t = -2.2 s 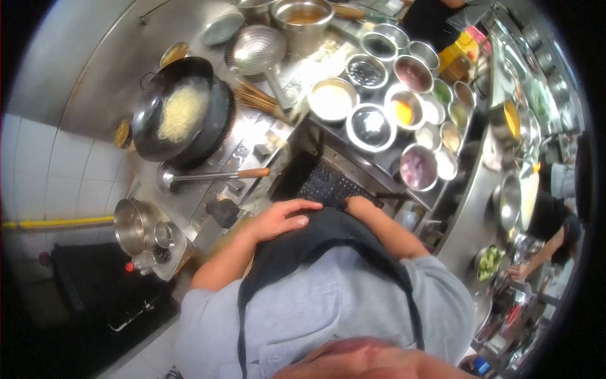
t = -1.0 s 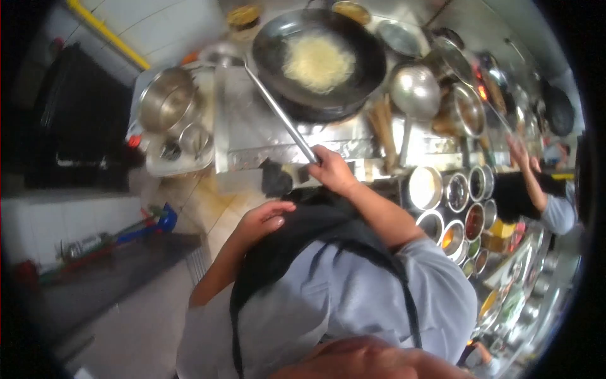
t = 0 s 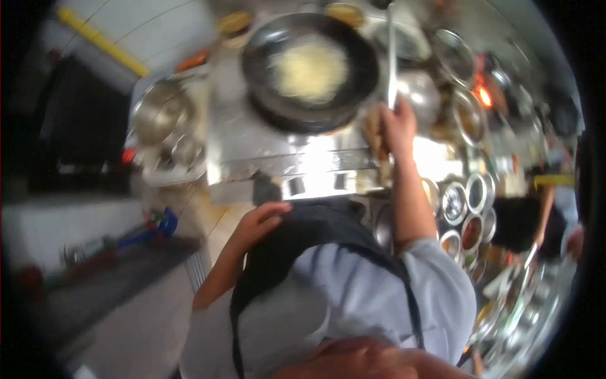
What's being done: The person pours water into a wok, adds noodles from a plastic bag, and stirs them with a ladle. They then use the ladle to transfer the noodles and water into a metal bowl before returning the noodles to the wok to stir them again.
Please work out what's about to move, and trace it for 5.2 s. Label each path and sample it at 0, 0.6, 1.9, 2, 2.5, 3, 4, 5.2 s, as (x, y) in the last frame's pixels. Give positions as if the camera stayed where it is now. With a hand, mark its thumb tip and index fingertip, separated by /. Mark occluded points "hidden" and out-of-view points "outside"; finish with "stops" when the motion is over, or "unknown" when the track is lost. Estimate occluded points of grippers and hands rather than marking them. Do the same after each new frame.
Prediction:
long metal ladle with wooden handle: (392, 59) (423, 58) (259, 40) (226, 57) (170, 88) (304, 44) (445, 36) (411, 47)
left hand: (280, 219)/(287, 206) (303, 198)/(307, 184) (254, 225)/(255, 209) (248, 231)/(248, 216) (239, 240)/(239, 228) (271, 212)/(276, 199) (314, 188)/(316, 176) (309, 189)/(309, 177)
right hand: (385, 104)/(392, 88) (418, 81)/(421, 73) (286, 36)/(273, 48) (246, 49)/(238, 60) (190, 111)/(189, 100) (316, 87)/(315, 85) (441, 55)/(445, 50) (418, 47)/(418, 50)

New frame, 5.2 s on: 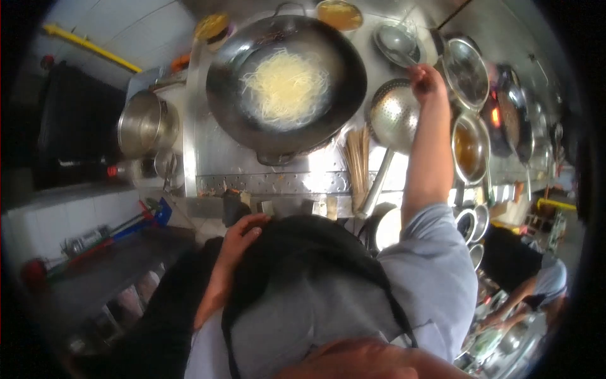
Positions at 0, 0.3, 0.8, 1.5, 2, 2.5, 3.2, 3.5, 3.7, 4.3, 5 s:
long metal ladle with wooden handle: (409, 60) (395, 58) (245, 25) (128, 140) (223, 97) (415, 65) (404, 76) (378, 57) (339, 38) (140, 98) (112, 147)
left hand: (259, 228)/(263, 214) (255, 228)/(259, 215) (226, 239)/(227, 226) (207, 258)/(207, 247) (224, 239)/(229, 227) (240, 236)/(243, 223) (235, 236)/(239, 225) (228, 239)/(231, 227) (219, 242)/(222, 230) (204, 249)/(205, 238) (205, 253)/(205, 242)
right hand: (418, 60)/(417, 64) (423, 57)/(410, 56) (304, 9)/(285, 19) (158, 144)/(162, 133) (254, 141)/(261, 107) (406, 82)/(410, 83) (428, 73)/(415, 75) (416, 57)/(400, 58) (386, 33)/(368, 37) (165, 74)/(165, 83) (154, 160)/(149, 140)

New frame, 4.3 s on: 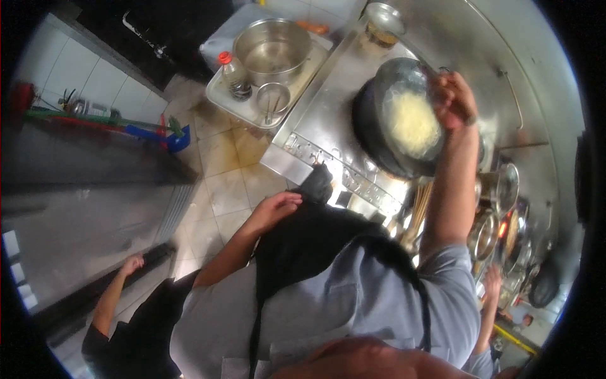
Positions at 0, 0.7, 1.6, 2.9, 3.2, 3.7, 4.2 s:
long metal ladle with wooden handle: (419, 59) (320, 42) (356, 129) (332, 165) stops
left hand: (295, 205)/(299, 194) (288, 209)/(293, 198) (314, 200)/(318, 192) (349, 287)/(353, 285) (344, 344)/(348, 343) (324, 370)/(326, 369) (340, 359)/(340, 358)
right hand: (444, 71)/(426, 68) (332, 92)/(338, 73) (345, 172)/(358, 146) (352, 329)/(358, 312) (330, 353)/(338, 345) (310, 350)/(315, 346) (320, 345)/(327, 342)

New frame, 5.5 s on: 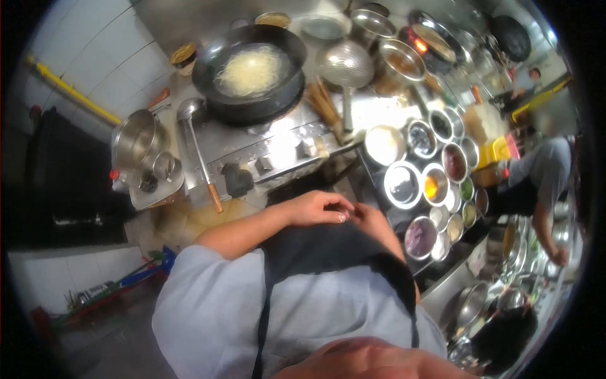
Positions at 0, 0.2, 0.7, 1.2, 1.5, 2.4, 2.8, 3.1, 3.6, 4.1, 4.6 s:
long metal ladle with wooden handle: (201, 156) (201, 156) (194, 148) (197, 77) (264, 37) (265, 54) (241, 22) (260, 17) (300, 52) (296, 54) (272, 61)
left hand: (336, 214)/(344, 203) (299, 193)/(305, 183) (216, 188)/(207, 190) (250, 136)/(248, 139) (270, 153)/(267, 149) (253, 159)/(254, 156) (248, 160)/(249, 156) (243, 165)/(243, 162) (251, 154)/(253, 152) (256, 147)/(258, 144) (249, 153)/(251, 150)
right hand: (350, 214)/(354, 211) (331, 198)/(335, 191) (297, 165)/(293, 154) (245, 128)/(237, 119) (284, 70)/(282, 65) (298, 74)/(296, 78) (263, 29)/(260, 36) (271, 38)/(274, 35) (320, 85)/(317, 79) (319, 90)/(319, 79) (288, 84)/(288, 85)

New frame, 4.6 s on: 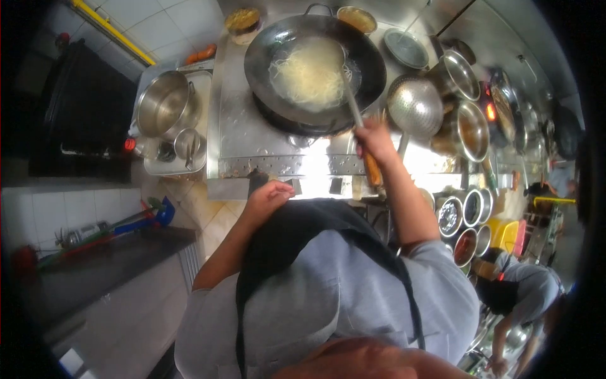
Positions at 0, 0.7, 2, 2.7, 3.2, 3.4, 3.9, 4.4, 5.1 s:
long metal ladle with wooden handle: (352, 102) (372, 119) (349, 80) (350, 113) (344, 119) (341, 107) (356, 84) (351, 99) (353, 134)
right hand: (357, 128)/(355, 125) (388, 161)/(378, 148) (363, 115)/(365, 92) (370, 152)/(369, 130) (366, 159)/(366, 135) (362, 145)/(361, 122) (371, 121)/(373, 98) (365, 134)/(363, 116) (377, 181)/(378, 158)

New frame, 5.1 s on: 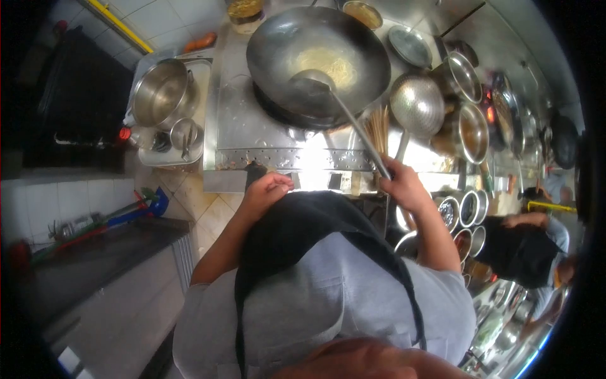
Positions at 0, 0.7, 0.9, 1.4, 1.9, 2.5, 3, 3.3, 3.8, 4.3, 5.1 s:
long metal ladle with wooden handle: (358, 131) (356, 92) (357, 79) (369, 111) (361, 115) (314, 108) (284, 152) hidden hidden hidden (231, 127)
small empty steel bowl: hidden hidden hidden hidden hidden hidden hidden outside outside outside (270, 229)
left hand: (285, 186)/(289, 181) (285, 188)/(288, 181) (287, 186)/(291, 179) (291, 184)/(293, 178) (291, 185)/(293, 180) (281, 192)/(282, 186) (298, 225)/(300, 224) (349, 266)/(349, 264) (369, 338)/(369, 335) (364, 342)/(365, 337) (253, 217)/(255, 216)
right hand: (380, 179)/(382, 156) (375, 131)/(374, 108) (370, 121)/(372, 98) (384, 157)/(385, 133) (377, 157)/(378, 133) (357, 158)/(351, 126) (307, 199)/(306, 192) (405, 339)/(413, 332) outside outside (285, 251)/(279, 242)

